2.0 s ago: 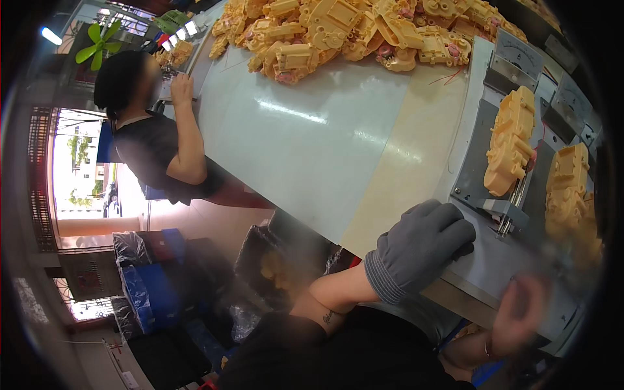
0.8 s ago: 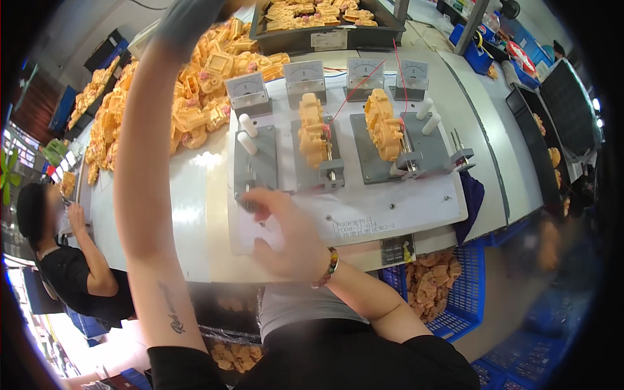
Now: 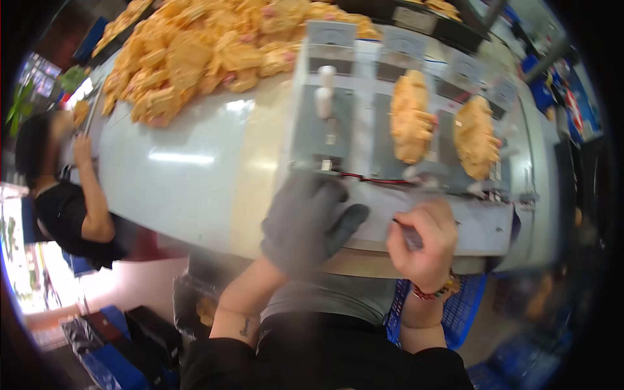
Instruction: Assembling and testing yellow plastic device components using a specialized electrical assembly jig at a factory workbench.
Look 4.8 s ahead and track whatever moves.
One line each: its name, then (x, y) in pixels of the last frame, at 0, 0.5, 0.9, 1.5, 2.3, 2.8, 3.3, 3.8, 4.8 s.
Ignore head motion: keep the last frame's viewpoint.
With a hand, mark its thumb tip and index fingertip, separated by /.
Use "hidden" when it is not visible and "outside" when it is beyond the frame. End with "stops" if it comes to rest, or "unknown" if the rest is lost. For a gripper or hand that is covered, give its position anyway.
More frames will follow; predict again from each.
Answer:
left hand: (353, 208)/(339, 198) (364, 214)/(347, 198) (367, 213)/(350, 196) (363, 209)/(348, 193) (378, 114)/(380, 90) unknown
right hand: (400, 226)/(403, 221) (414, 226)/(415, 218) (417, 219)/(418, 215) (416, 212)/(416, 208) (399, 218)/(431, 179) (389, 229)/(427, 174) (448, 226)/(454, 224) (467, 223)/(467, 218) (470, 219)/(472, 217)

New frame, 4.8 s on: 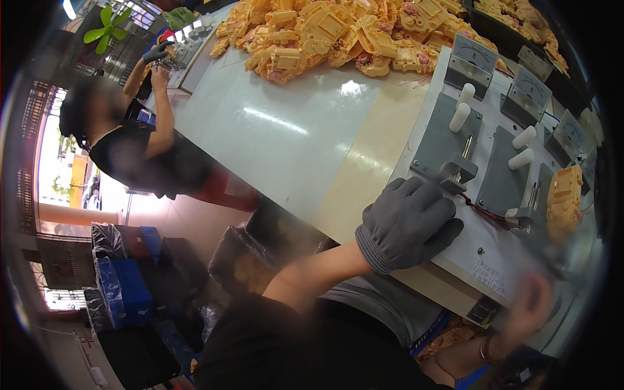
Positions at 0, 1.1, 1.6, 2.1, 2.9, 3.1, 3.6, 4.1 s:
yellow plastic gearbox: hidden hidden hidden hidden (324, 31) (329, 27) (331, 58) (379, 123)
left hand: (450, 224)/(444, 216) (503, 262)/(507, 247) (576, 223)/(573, 192) unknown
right hand: (528, 280)/(530, 279) (541, 273)/(556, 264) (534, 278)/(559, 259) (518, 282)/(558, 251) (405, 228)/(458, 170) (417, 225)/(455, 175) (413, 240)/(433, 191) (406, 236)/(426, 192)

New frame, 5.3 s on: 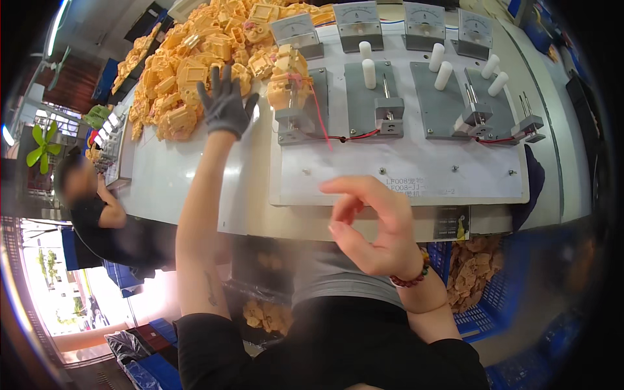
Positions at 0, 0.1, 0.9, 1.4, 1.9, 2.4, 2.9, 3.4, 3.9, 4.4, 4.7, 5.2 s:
yellow plastic gearbox: (237, 80) (237, 80) (225, 141) (331, 57) (377, 79) (365, 69) stops
yellow plastic gearbox: hidden hidden (236, 139) (236, 139) (236, 139) (236, 139) (208, 155) (228, 171) (433, 46) (453, 89) (447, 72) (447, 72)
left hand: (249, 91)/(233, 78) (256, 107)/(238, 95) (199, 116)/(229, 121) (343, 16)/(328, 4) (385, 44)/(372, 31) (229, 96)/(218, 78) (198, 134)/(221, 125) (220, 187)/(218, 120) (435, 25)/(419, 17) (470, 81)/(452, 48) (228, 54)/(224, 52) (239, 111)/(215, 88)
right hand: (335, 223)/(321, 184) (357, 225)/(344, 197) (390, 182)/(398, 142) (387, 179)/(386, 145) (392, 178)/(391, 141) (461, 213)/(475, 174) (476, 157)/(496, 119) (464, 184)/(480, 143) (455, 180)/(472, 143) (457, 174)/(474, 128) (509, 205)/(537, 173) (529, 190)/(556, 166)

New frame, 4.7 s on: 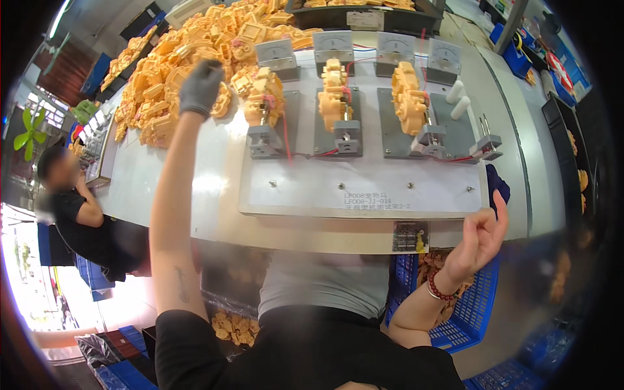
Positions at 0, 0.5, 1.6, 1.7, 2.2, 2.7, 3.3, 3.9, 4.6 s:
yellow plastic gearbox: (220, 99) (215, 104) (467, 107) stops
yellow plastic gearbox: hidden hidden hidden hidden (70, 183) (70, 183) (223, 196) hidden hidden
left hand: (221, 67)/(218, 65) (224, 122)/(206, 98) (462, 127)/(501, 106) (439, 142)/(483, 116) (305, 179)/(292, 183) (304, 185)/(290, 187) (230, 209)/(216, 178) (97, 301)/(68, 290) (90, 376)/(76, 370)
right hand: (467, 220)/(496, 190) (489, 206)/(519, 184) (466, 186)/(489, 166) (472, 192)/(489, 180) (486, 190)/(487, 187) (491, 190)/(493, 187) (491, 190)/(493, 184) (419, 214)/(427, 203) (302, 209)/(298, 181)

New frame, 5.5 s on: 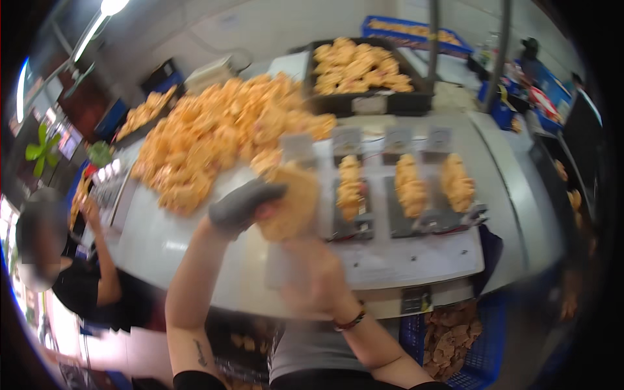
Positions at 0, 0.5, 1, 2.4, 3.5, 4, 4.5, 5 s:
yellow plastic gearbox: (290, 202) (291, 207) (199, 216) hidden (246, 243) stops
yellow plastic gearbox: hidden hidden hidden (229, 249) (281, 194) stops
left hand: (271, 212)/(282, 190) (297, 196)/(299, 196) (170, 212)/(178, 197) (242, 206)/(241, 200) (228, 238)/(228, 233) (312, 273)/(304, 262) (315, 274)/(308, 245) (302, 254)/(293, 214)
right hand: (291, 278)/(288, 247) (284, 279)/(281, 246) (416, 276)/(431, 261) (297, 258)/(317, 216) (297, 265)/(299, 261) (315, 279)/(322, 265) (320, 285)/(334, 273) (309, 288)/(319, 278)

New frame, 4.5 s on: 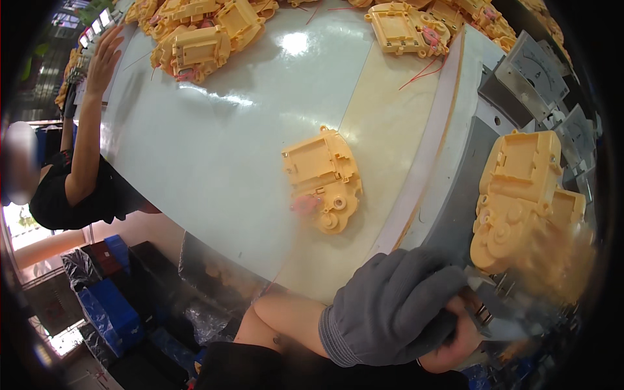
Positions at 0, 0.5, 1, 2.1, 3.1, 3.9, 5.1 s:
left hand: (435, 316)/(455, 276) (459, 327)/(478, 225) (444, 315)/(462, 252) (437, 319)/(442, 294) (434, 321)/(447, 290) (438, 304)/(461, 266) (435, 308)/(462, 274)
right hand: (423, 314)/(443, 292) (408, 313)/(426, 300) (410, 314)/(437, 276) (434, 310)/(444, 281) (436, 296)/(450, 277) (413, 304)/(446, 273) (410, 316)/(437, 289)

